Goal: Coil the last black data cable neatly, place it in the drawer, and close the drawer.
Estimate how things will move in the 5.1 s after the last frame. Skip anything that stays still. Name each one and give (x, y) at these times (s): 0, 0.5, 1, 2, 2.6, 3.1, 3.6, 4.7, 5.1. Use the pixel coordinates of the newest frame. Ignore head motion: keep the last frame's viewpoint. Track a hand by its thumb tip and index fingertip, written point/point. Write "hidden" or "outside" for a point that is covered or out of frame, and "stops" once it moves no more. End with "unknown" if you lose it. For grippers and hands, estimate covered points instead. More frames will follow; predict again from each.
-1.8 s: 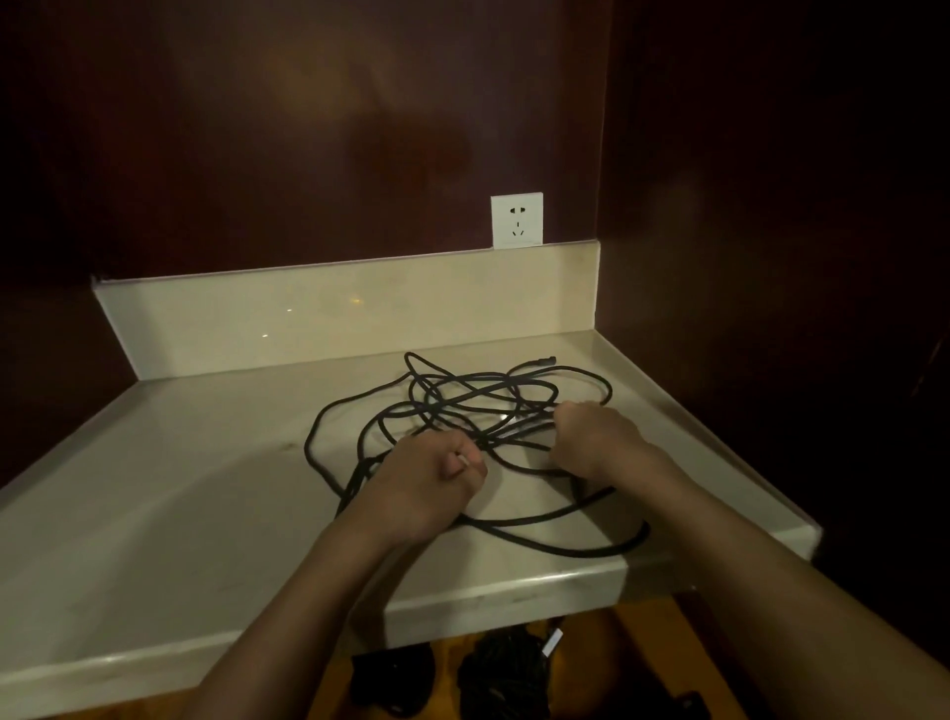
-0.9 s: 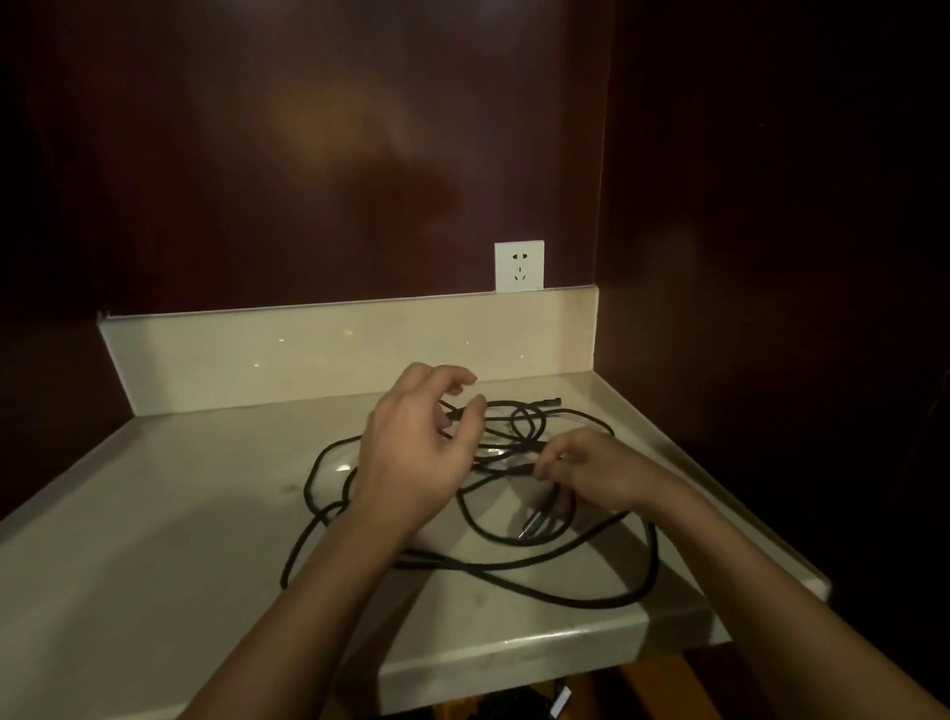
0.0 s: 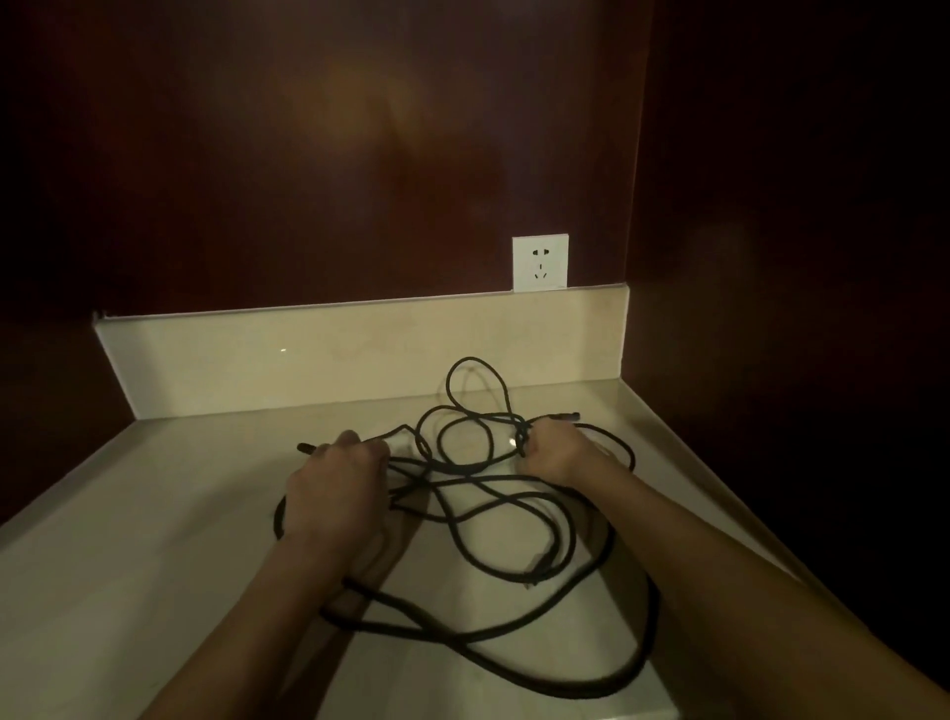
black data cable: (468, 482) (504, 494) (509, 521) (241, 569) (214, 544) (201, 521) (174, 526) (57, 537) (165, 591)
left hand: (375, 455)/(382, 453) (398, 441)/(398, 445) (481, 308)/(360, 144) (49, 289)/(135, 254) (192, 370)/(261, 366) (206, 427)/(285, 425) (76, 396)/(166, 358) unknown
right hand: (518, 460)/(528, 468) (610, 367)/(620, 369) (502, 356)/(520, 344) (233, 357)/(261, 394) (173, 503)/(215, 481) (139, 373)/(219, 321) (210, 438)/(214, 457) (9, 660)/(9, 686) (112, 628)/(108, 611)

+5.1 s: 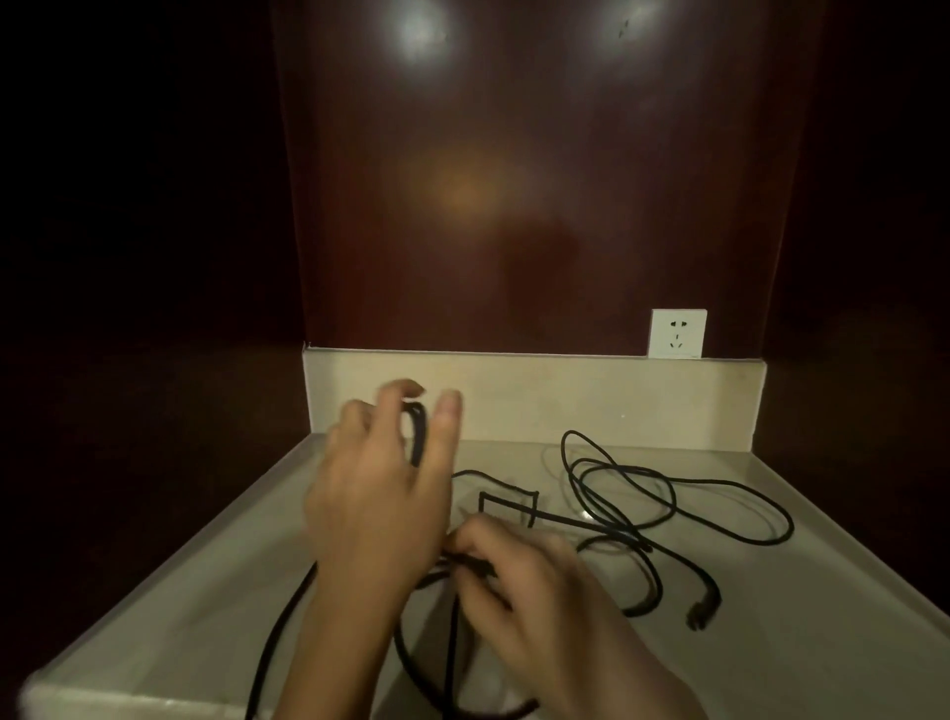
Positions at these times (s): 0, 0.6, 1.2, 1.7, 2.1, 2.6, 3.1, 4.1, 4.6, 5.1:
black data cable: (490, 542) (534, 584) (535, 523) (514, 491) (518, 491) (438, 482) (492, 558) (556, 577) (512, 503) (485, 482)
left hand: (447, 392)/(428, 388) (585, 608)/(603, 625) (531, 502)/(599, 462) (481, 446)/(547, 416) (479, 436)/(551, 409) (335, 401)/(404, 400) (502, 441)/(496, 423) (587, 547)/(621, 557) (479, 465)/(528, 436) (433, 426)/(498, 397)
right hand: (451, 562)/(442, 552) (513, 556)/(592, 531) (586, 450)/(585, 440) (562, 458)/(548, 454) (556, 462)/(542, 457) (473, 534)/(459, 516) (461, 566)/(466, 564) (576, 474)/(593, 486) (570, 463)/(563, 456) (530, 510)/(505, 473)

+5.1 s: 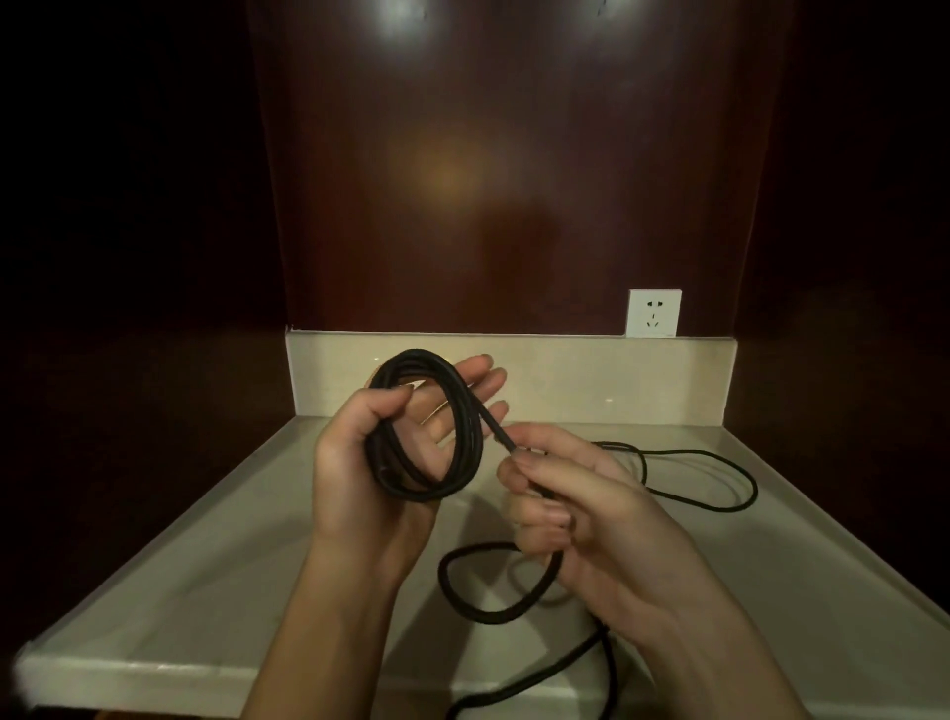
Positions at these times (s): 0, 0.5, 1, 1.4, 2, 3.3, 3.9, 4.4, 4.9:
black data cable: (463, 445) (474, 448) (478, 457) (427, 446) (320, 425) (545, 508) (495, 465) (479, 448) (398, 446)
left hand: (413, 393)/(476, 367) (429, 399)/(483, 370) (468, 435)/(509, 370) (391, 376)/(402, 342) (327, 360)/(305, 337) (540, 520)/(590, 493) (466, 432)/(538, 408) (443, 418)/(516, 383) (385, 409)/(385, 360)
right hand: (504, 468)/(482, 437) (506, 448)/(497, 459) (498, 435)/(479, 470) (460, 468)/(466, 487) (405, 571)/(385, 576) (559, 454)/(602, 426) (555, 490)/(538, 395) (518, 522)/(509, 429) (483, 588)/(453, 547)

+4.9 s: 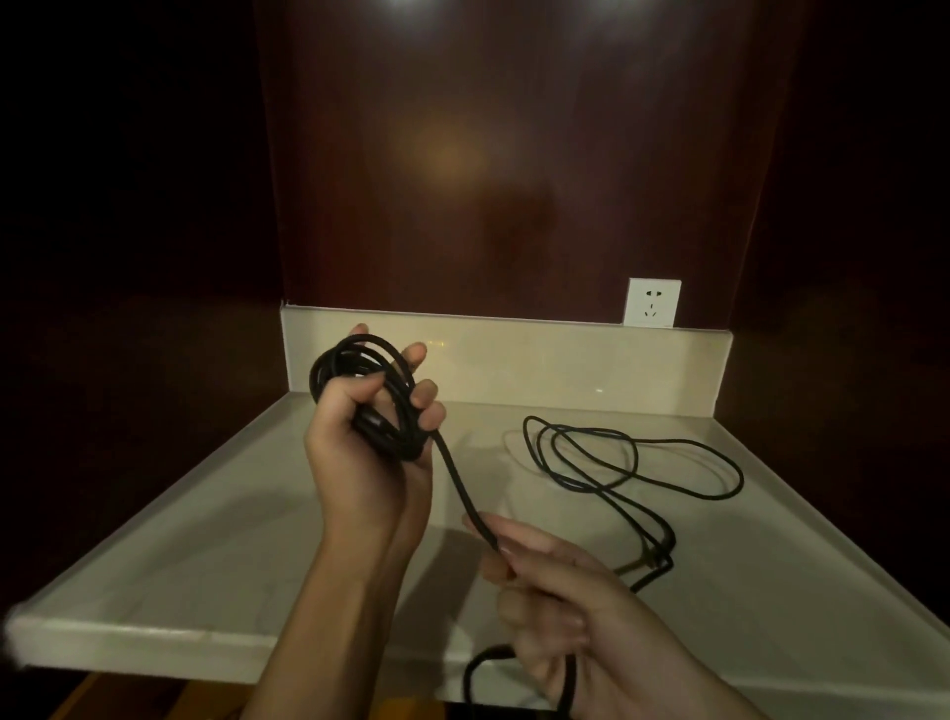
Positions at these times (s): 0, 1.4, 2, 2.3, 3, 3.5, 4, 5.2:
black data cable: (401, 419) (523, 497) (529, 484) (520, 481) (518, 473) (451, 439) (445, 372) (519, 471)
left hand: (389, 382)/(389, 333) (524, 528)/(568, 483) (524, 476)/(584, 447) (517, 459)/(587, 431) (498, 416)/(601, 401) (411, 375)/(468, 336) (473, 335)/(440, 248) (515, 457)/(585, 406)
right hand: (482, 559)/(451, 520) (516, 467)/(518, 414) (565, 392)/(562, 387) (553, 362)/(559, 365) (600, 463)/(560, 479) (492, 538)/(471, 514) (489, 583)/(491, 562) (575, 442)/(591, 395)

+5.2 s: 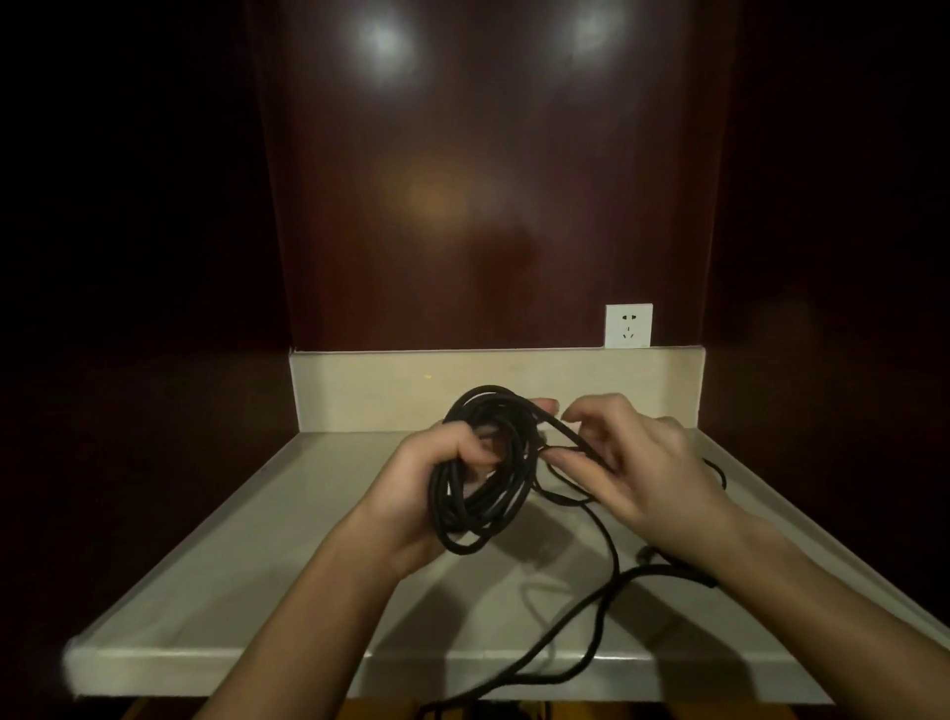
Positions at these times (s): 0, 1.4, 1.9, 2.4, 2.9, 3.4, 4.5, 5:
black data cable: (505, 475) (467, 215) (451, 224) (486, 291) (506, 394) (504, 419) (454, 366) (505, 428)
left hand: (498, 462)/(555, 419) (450, 155)/(450, 153) (487, 208)/(465, 194) (511, 275)/(492, 219) (528, 320)/(548, 358) (518, 406)/(539, 394) (477, 342)/(442, 291) (526, 385)/(538, 416)
right hand: (548, 448)/(557, 409) (480, 305)/(478, 314) (511, 331)/(496, 327) (507, 386)/(521, 385) (525, 353)/(521, 359) (546, 361)/(540, 310) (479, 446)/(489, 451) (486, 443)/(524, 409)

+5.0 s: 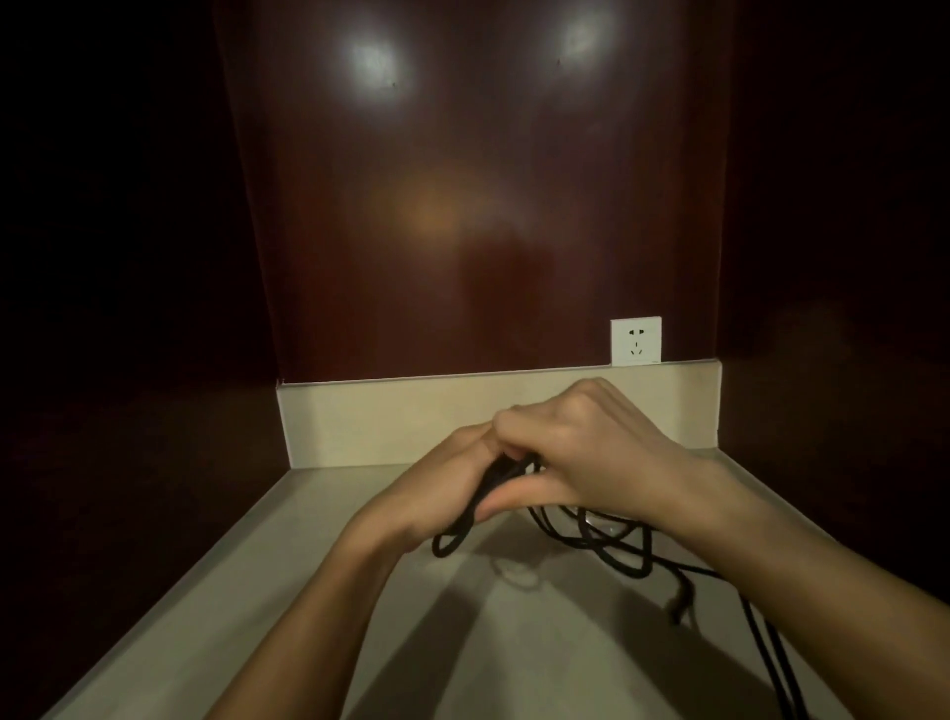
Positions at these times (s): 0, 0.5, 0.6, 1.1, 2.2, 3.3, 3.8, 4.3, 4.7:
black data cable: (497, 482) (485, 482) (478, 488) (451, 448) (437, 425) (416, 414) (436, 427) (453, 401) (434, 382)
left hand: (522, 427)/(537, 463) (503, 523)/(524, 491) (491, 497)/(521, 463) (462, 432)/(500, 405) (434, 391)/(445, 369) (437, 395)/(418, 358) (463, 415)/(461, 371) (479, 388)/(471, 348) (448, 333)/(441, 313)
right hand: (473, 509)/(519, 461) (502, 465)/(508, 440) (511, 449)/(518, 435) (525, 452)/(523, 445) (500, 411)/(517, 382) (444, 550)/(456, 551) (512, 505)/(493, 503) (537, 424)/(521, 419) (427, 508)/(447, 446)

